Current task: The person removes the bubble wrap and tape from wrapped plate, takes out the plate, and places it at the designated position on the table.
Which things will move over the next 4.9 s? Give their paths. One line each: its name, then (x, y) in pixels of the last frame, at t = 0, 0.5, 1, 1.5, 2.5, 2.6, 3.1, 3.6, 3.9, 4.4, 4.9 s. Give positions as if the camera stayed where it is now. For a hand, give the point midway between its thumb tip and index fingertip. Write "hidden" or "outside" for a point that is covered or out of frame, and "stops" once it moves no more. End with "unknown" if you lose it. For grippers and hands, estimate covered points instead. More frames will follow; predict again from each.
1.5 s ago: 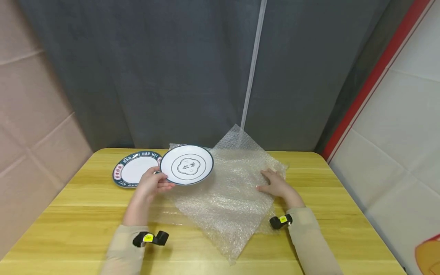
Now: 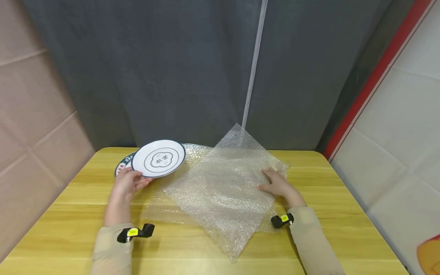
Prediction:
white plate with blue rim and flower design: (158, 158) (153, 159) (150, 160) (148, 163) (145, 165) (144, 166) (141, 167) stops
left hand: (136, 171) (133, 172) (129, 174) (128, 177) (126, 180) (126, 181) (123, 182) (121, 183) (118, 182) stops

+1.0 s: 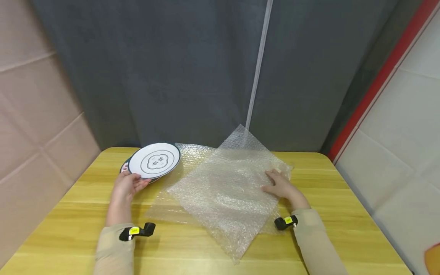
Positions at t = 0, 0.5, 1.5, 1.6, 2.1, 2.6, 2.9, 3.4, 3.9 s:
white plate with blue rim and flower design: (154, 160) (152, 163) (149, 165) (148, 166) (146, 167) stops
left hand: (134, 174) (133, 176) (130, 180) (130, 180) (128, 181) (126, 182) (122, 182) stops

